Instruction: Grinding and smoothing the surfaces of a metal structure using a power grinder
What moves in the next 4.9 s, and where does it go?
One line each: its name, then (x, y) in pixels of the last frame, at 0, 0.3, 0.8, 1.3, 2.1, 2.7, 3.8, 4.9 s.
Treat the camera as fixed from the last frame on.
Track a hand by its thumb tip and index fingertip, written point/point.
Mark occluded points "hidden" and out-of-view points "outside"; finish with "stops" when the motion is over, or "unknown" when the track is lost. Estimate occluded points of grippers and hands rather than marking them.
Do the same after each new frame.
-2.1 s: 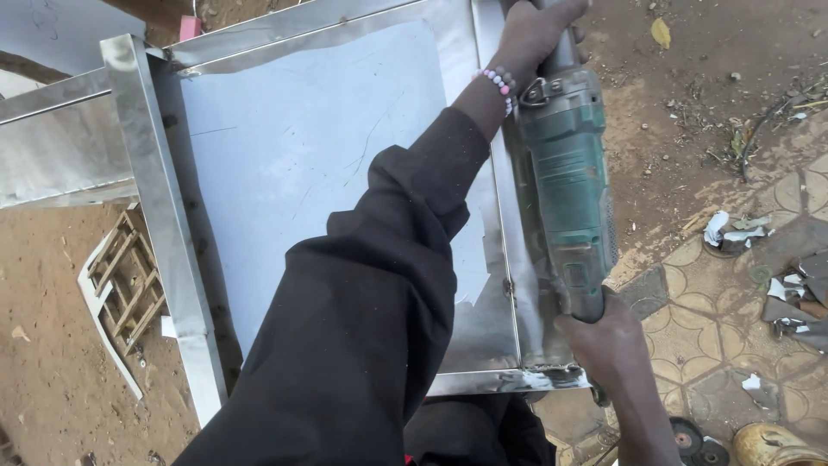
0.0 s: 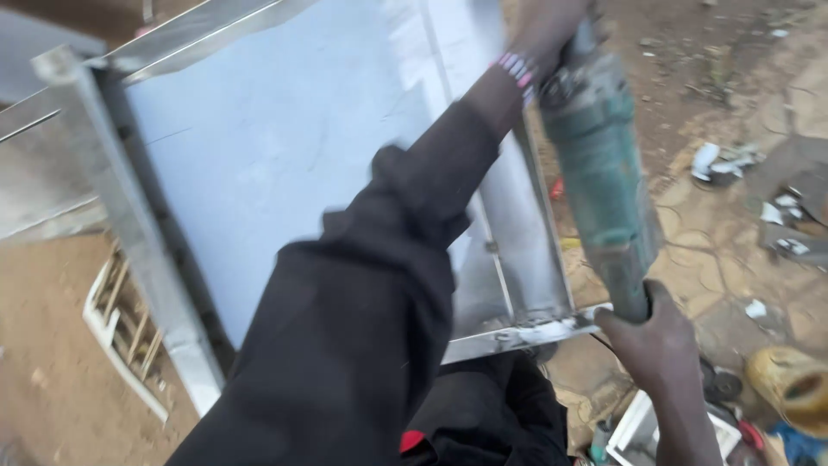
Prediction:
green power grinder with maroon abrasive wheel: (589, 127) (592, 297) (574, 462) outside (633, 462) outside outside outside
left hand: outside (604, 176)/(593, 183) (567, 392)/(554, 382) (615, 409)/(604, 400) (641, 420)/(632, 405) (459, 437)/(451, 435) outside outside
right hand: (596, 314)/(618, 300) (618, 459)/(651, 456) outside outside outside outside outside outside

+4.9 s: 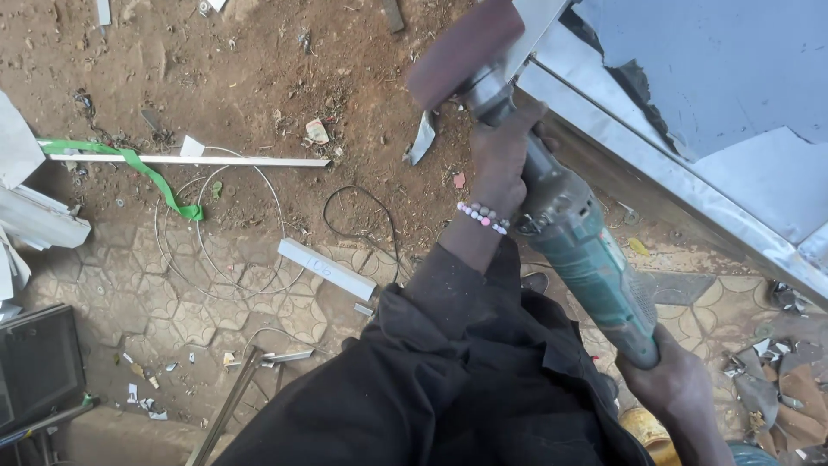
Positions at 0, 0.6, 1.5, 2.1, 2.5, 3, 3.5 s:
green power grinder with maroon abrasive wheel: (564, 227) (550, 223) (559, 230) (651, 116) (636, 73) (737, 62) (667, 94)
left hand: (546, 108)/(525, 110) (544, 110)/(529, 119) (548, 106)/(526, 103) outside outside outside outside
right hand: (625, 356)/(643, 357) (608, 359)/(628, 360) (609, 383)/(628, 366) (650, 297)/(676, 299) (674, 257)/(679, 250) unknown

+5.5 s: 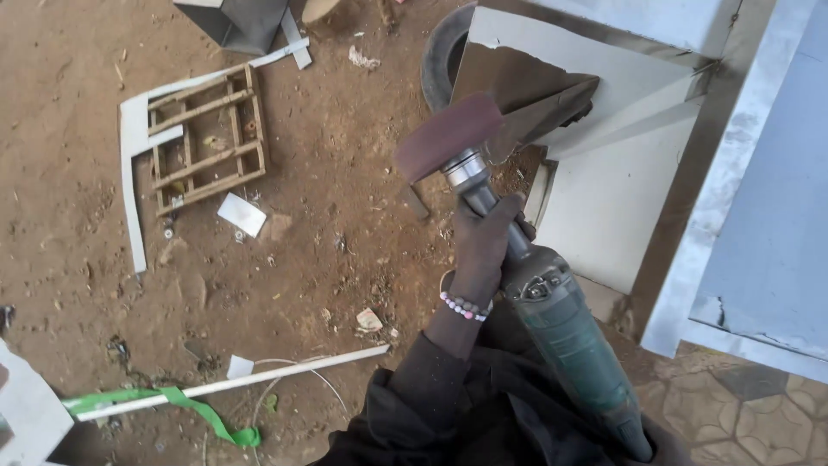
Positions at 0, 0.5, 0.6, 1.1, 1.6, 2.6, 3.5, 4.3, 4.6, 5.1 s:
green power grinder with maroon abrasive wheel: (546, 295) (626, 234) (666, 213) outside (785, 68) (818, 87) (632, 41) outside (549, 8) (480, 4)
left hand: (523, 197)/(500, 197) (662, 118)/(627, 109) (710, 95)/(670, 85) outside outside outside outside outside outside outside

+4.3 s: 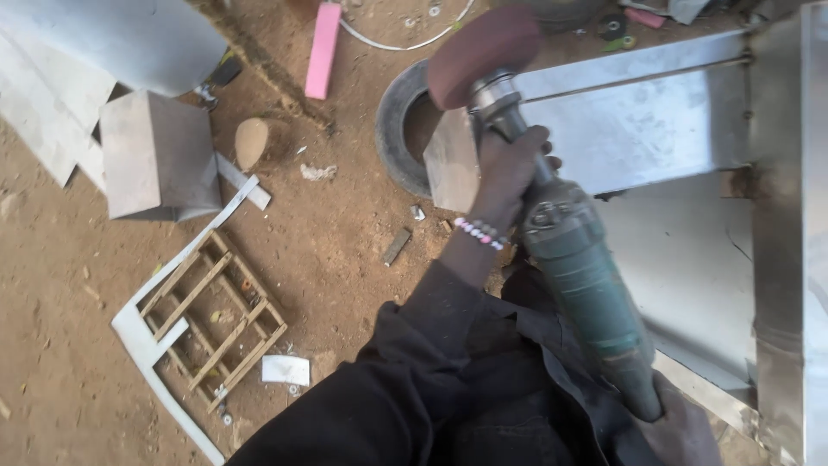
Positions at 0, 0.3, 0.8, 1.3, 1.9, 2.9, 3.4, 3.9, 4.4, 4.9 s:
green power grinder with maroon abrasive wheel: (564, 233) (596, 239) (510, 244) (518, 308) (534, 276) (531, 259) (542, 256) (514, 316) (484, 273) (471, 287)
left hand: (553, 134)/(536, 129) (594, 135)/(574, 134) (501, 149)/(487, 141) (493, 220)/(477, 208) (531, 181)/(519, 180) (529, 156)/(519, 165) (547, 162)/(518, 136) (494, 236)/(482, 232) (477, 203)/(468, 197) (461, 207)/(451, 192)
right hand: (601, 391)/(618, 409) (619, 408)/(632, 407) (555, 391)/(578, 373) (582, 458)/(588, 440) (575, 429)/(589, 413) (556, 415)/(574, 424) (571, 416)/(574, 398) (583, 448)/(604, 425) (520, 407)/(543, 404) (492, 434)/(510, 425)

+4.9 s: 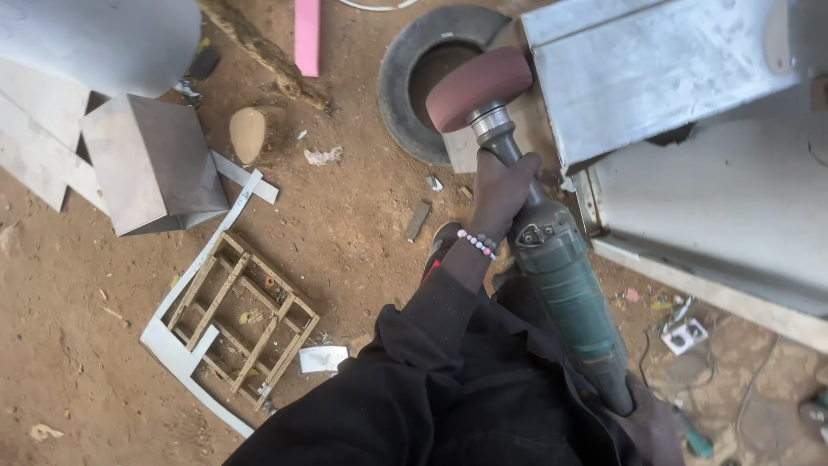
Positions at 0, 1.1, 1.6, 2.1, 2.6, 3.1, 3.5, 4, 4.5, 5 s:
green power grinder with maroon abrasive wheel: (549, 249) (579, 255) (658, 335) (530, 302) (461, 296) (414, 244) (402, 186) (388, 213) (390, 201) (390, 224)
left hand: (538, 160)/(518, 146) (566, 168)/(545, 158) (660, 234)/(637, 228) (598, 214)/(572, 193) (537, 242)/(525, 226) (494, 203)/(520, 176) (492, 147)/(497, 126) (478, 166)/(464, 159) (481, 170)/(496, 143) (482, 197)/(475, 187)
right hand: (589, 397)/(601, 385) (633, 397)/(644, 377) unknown

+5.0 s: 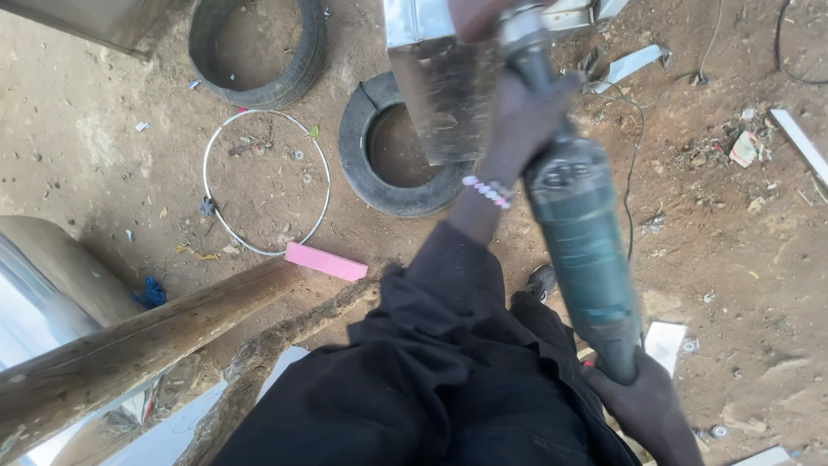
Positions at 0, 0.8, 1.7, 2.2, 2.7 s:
green power grinder with maroon abrasive wheel: (571, 194) (452, 261) (755, 210) outside outside
left hand: (580, 76)/(564, 86) (385, 201)/(379, 213) (660, 148)/(654, 168) outside outside
right hand: (584, 368)/(599, 373) (588, 331)/(603, 312) outside outside unknown

